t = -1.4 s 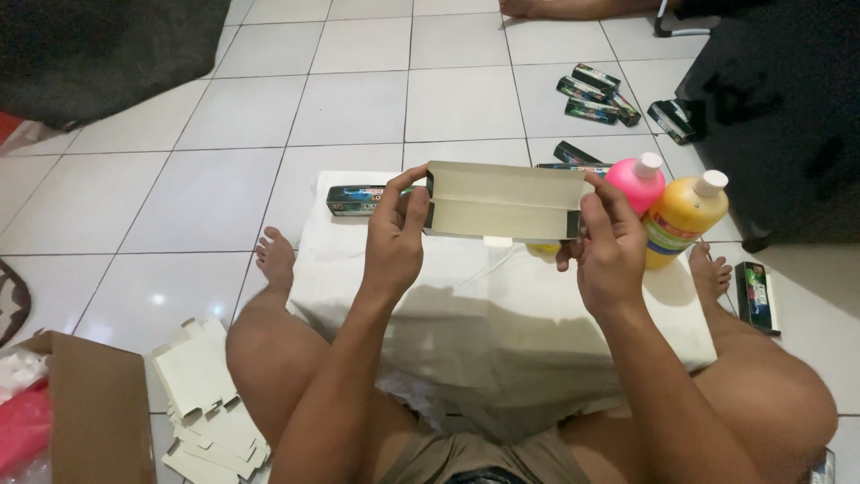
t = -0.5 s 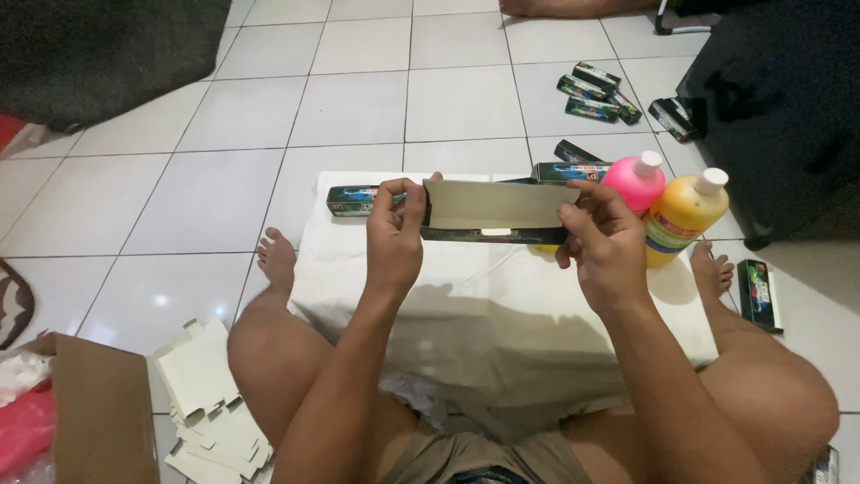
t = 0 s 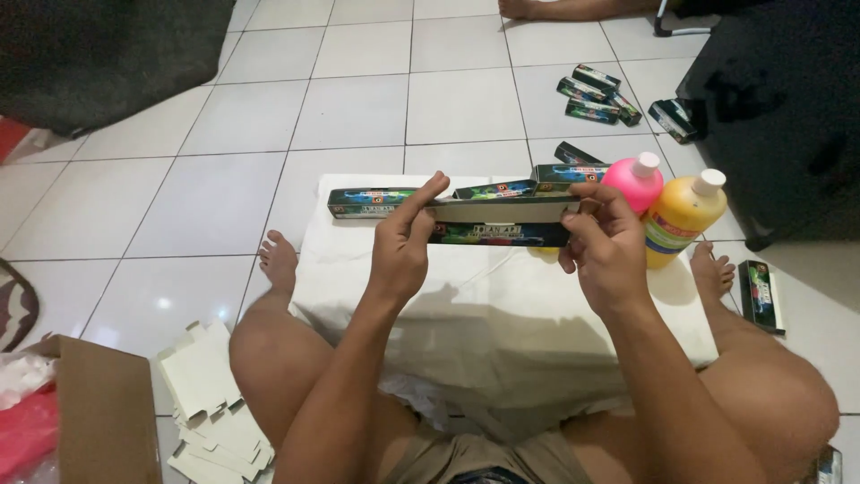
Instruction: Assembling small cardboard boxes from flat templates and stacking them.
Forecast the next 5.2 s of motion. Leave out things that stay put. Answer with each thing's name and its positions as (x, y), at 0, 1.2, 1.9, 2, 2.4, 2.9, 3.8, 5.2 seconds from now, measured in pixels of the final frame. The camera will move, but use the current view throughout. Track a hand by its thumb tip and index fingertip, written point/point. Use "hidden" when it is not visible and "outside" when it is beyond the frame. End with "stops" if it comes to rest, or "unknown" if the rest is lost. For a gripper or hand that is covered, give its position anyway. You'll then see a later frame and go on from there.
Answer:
black printed cardboard box: (500, 222) (487, 224) (496, 225) (495, 225) (492, 229) (482, 234) (478, 225) (505, 247)
left hand: (428, 209)/(449, 176) (474, 233)/(437, 204) (440, 212)/(449, 200) (439, 211)/(447, 199) (433, 214)/(443, 212) (424, 221)/(430, 221) (428, 214)/(420, 208) (505, 285)/(495, 205)
right hand: (569, 214)/(573, 185) (538, 238)/(551, 221) (563, 217)/(556, 194) (559, 219)/(554, 196) (560, 221)/(554, 202) (543, 244)/(538, 224) (540, 238)/(542, 212) (524, 261)/(521, 248)

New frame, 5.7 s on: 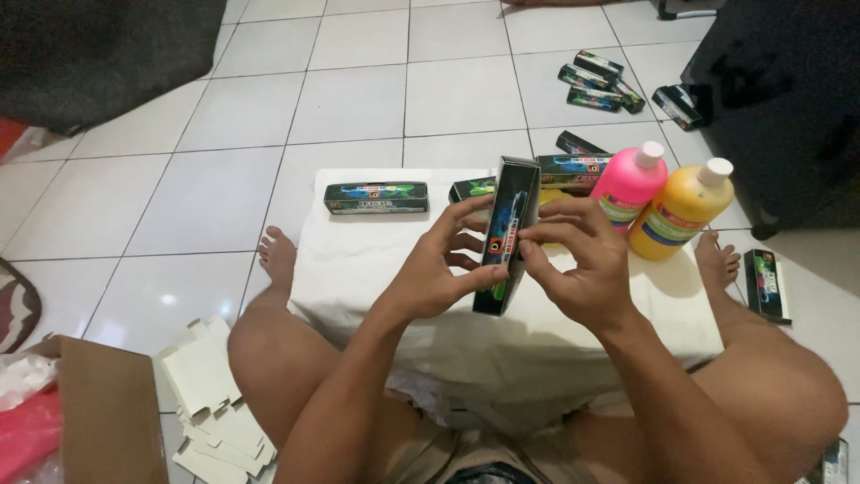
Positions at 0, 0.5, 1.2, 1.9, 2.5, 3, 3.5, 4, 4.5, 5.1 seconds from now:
black printed cardboard box: (507, 235) (504, 234) (504, 235) (502, 237) (503, 230) (499, 220) (493, 219) (506, 252) (498, 209) (498, 190)
left hand: (506, 277)/(491, 196) (504, 276)/(488, 195) (502, 276)/(493, 200) (502, 276)/(494, 201) (502, 270)/(489, 195) (507, 263)/(481, 190) (501, 260)/(476, 190) (477, 276)/(496, 235) (430, 211)/(408, 171) (425, 208)/(417, 185)
right hand: (523, 242)/(525, 232) (527, 240)/(530, 224) (527, 241)/(529, 232) (523, 242)/(517, 234) (519, 241)/(525, 231) (519, 244)/(533, 223) (512, 263)/(516, 231) (533, 241)/(541, 191) (569, 221)/(583, 176) (559, 216)/(583, 184)

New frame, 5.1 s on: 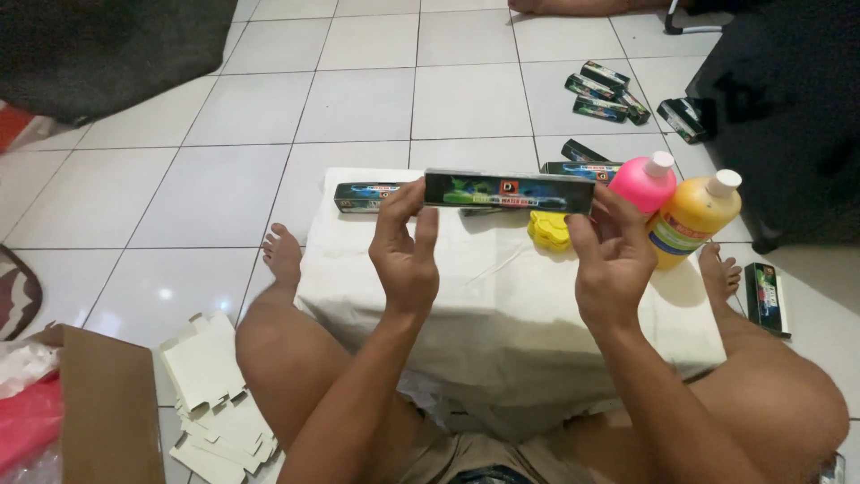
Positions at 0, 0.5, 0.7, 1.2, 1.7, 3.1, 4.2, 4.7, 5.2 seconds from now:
black printed cardboard box: (508, 192) (514, 239) (530, 250) (541, 226) (522, 244) hidden hidden hidden hidden
flat box template, black print with white back: (206, 360) (206, 360) (206, 360) (206, 360) (231, 374) (464, 283) (471, 273) (462, 275) (458, 278)
left hand: (436, 208)/(428, 185) (461, 260)/(438, 286) (479, 275)/(479, 281) (249, 348)/(229, 357) (275, 402)/(264, 415) (397, 255)/(388, 279) (453, 321)/(448, 304) (458, 309)/(456, 311) (454, 324)/(456, 314)
right hand: (568, 219)/(593, 188) (602, 227)/(605, 177) (579, 257)/(575, 204) (564, 256)/(579, 232) (544, 274)/(552, 245) (770, 401)/(781, 359) (484, 313)/(471, 303) (504, 315)/(501, 315) (491, 320)/(486, 312)

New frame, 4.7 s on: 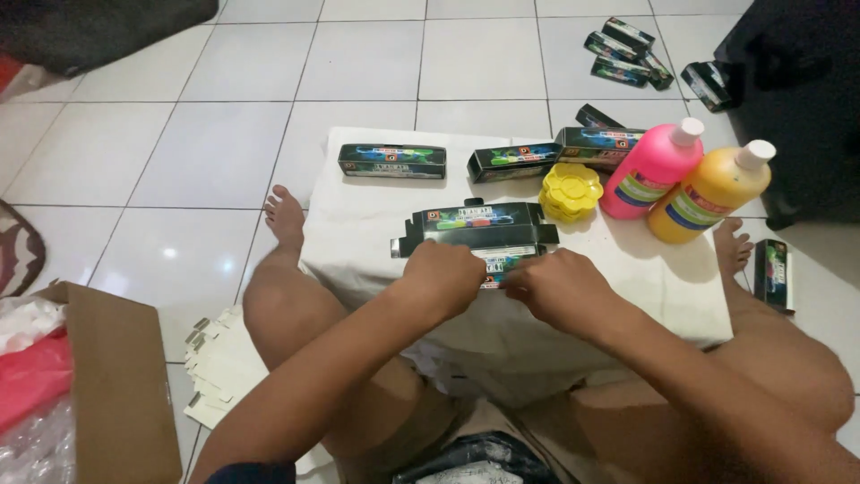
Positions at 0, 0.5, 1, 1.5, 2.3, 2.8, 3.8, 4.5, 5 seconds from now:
flat box template, black print with white back: (473, 245) (469, 247) (475, 238) (479, 233) (494, 239) (509, 246) (494, 251) (479, 259) (488, 258)
left hand: (463, 281)/(462, 283) (459, 296)/(462, 286) (463, 286)/(476, 270) (455, 251)/(458, 237) (459, 227)/(457, 225) (488, 253)/(490, 251) (467, 264)/(464, 261) (465, 278)/(464, 268) (477, 275)/(479, 247)
right hand: (511, 289)/(508, 289) (497, 293)/(493, 286) (496, 281)/(497, 281) (516, 255)/(517, 251) (522, 244)/(526, 242) (513, 256)/(512, 248) (513, 268)/(516, 261) (496, 291)/(492, 266) (499, 283)/(493, 266)

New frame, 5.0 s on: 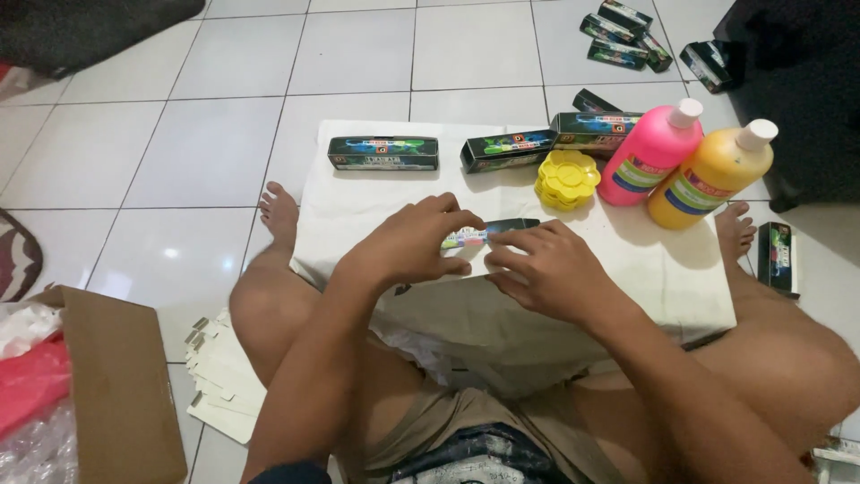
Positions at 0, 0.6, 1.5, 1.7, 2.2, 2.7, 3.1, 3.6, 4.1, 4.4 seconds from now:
flat box template, black print with white back: (474, 247) (483, 245) (487, 237) (488, 231) (479, 257) (481, 252) (473, 259) stops
left hand: (470, 266)/(471, 238) (470, 233)/(469, 230) (436, 226)/(437, 214) (447, 240)/(453, 228) (443, 237)/(455, 217) (450, 235)/(458, 231) (450, 254)/(456, 245) (450, 263)/(459, 244) (434, 258)/(447, 230) (435, 260)/(448, 235)
right hand: (494, 273)/(487, 257) (506, 236)/(503, 233) (551, 223)/(539, 218) (536, 228)/(529, 218) (531, 238)/(525, 226) (517, 238)/(512, 232) (489, 262)/(488, 250) (501, 264)/(500, 256) (505, 264)/(498, 226) (504, 263)/(500, 236)

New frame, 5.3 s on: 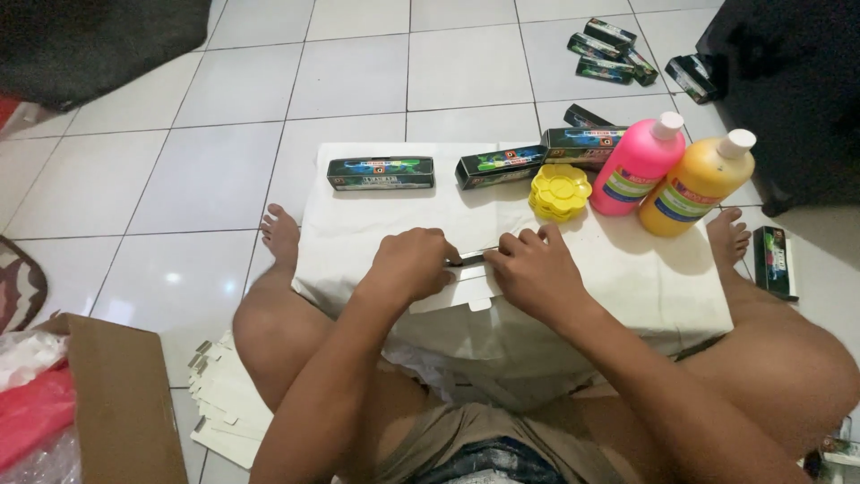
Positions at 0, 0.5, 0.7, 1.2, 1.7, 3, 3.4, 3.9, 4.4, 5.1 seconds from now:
flat box template, black print with white back: (470, 276) (475, 271) (477, 265) (472, 267) (476, 273) (475, 266) (474, 264) (472, 256) (476, 256) (480, 259)
left hand: (442, 278)/(451, 264) (455, 291)/(455, 259) (451, 285)/(460, 250) (451, 267)/(454, 239) (445, 277)/(452, 247) (442, 312)/(458, 271) (442, 289)/(452, 247) (439, 278)/(442, 233) (455, 274)/(458, 266) (465, 272)/(463, 263)
right hand: (497, 264)/(491, 256) (495, 272)/(492, 253) (492, 270)/(493, 250) (495, 271)/(493, 245) (512, 275)/(494, 239) (520, 284)/(502, 267) (503, 283)/(494, 241) (495, 267)/(490, 220) (490, 274)/(491, 269) (490, 278)/(490, 273)

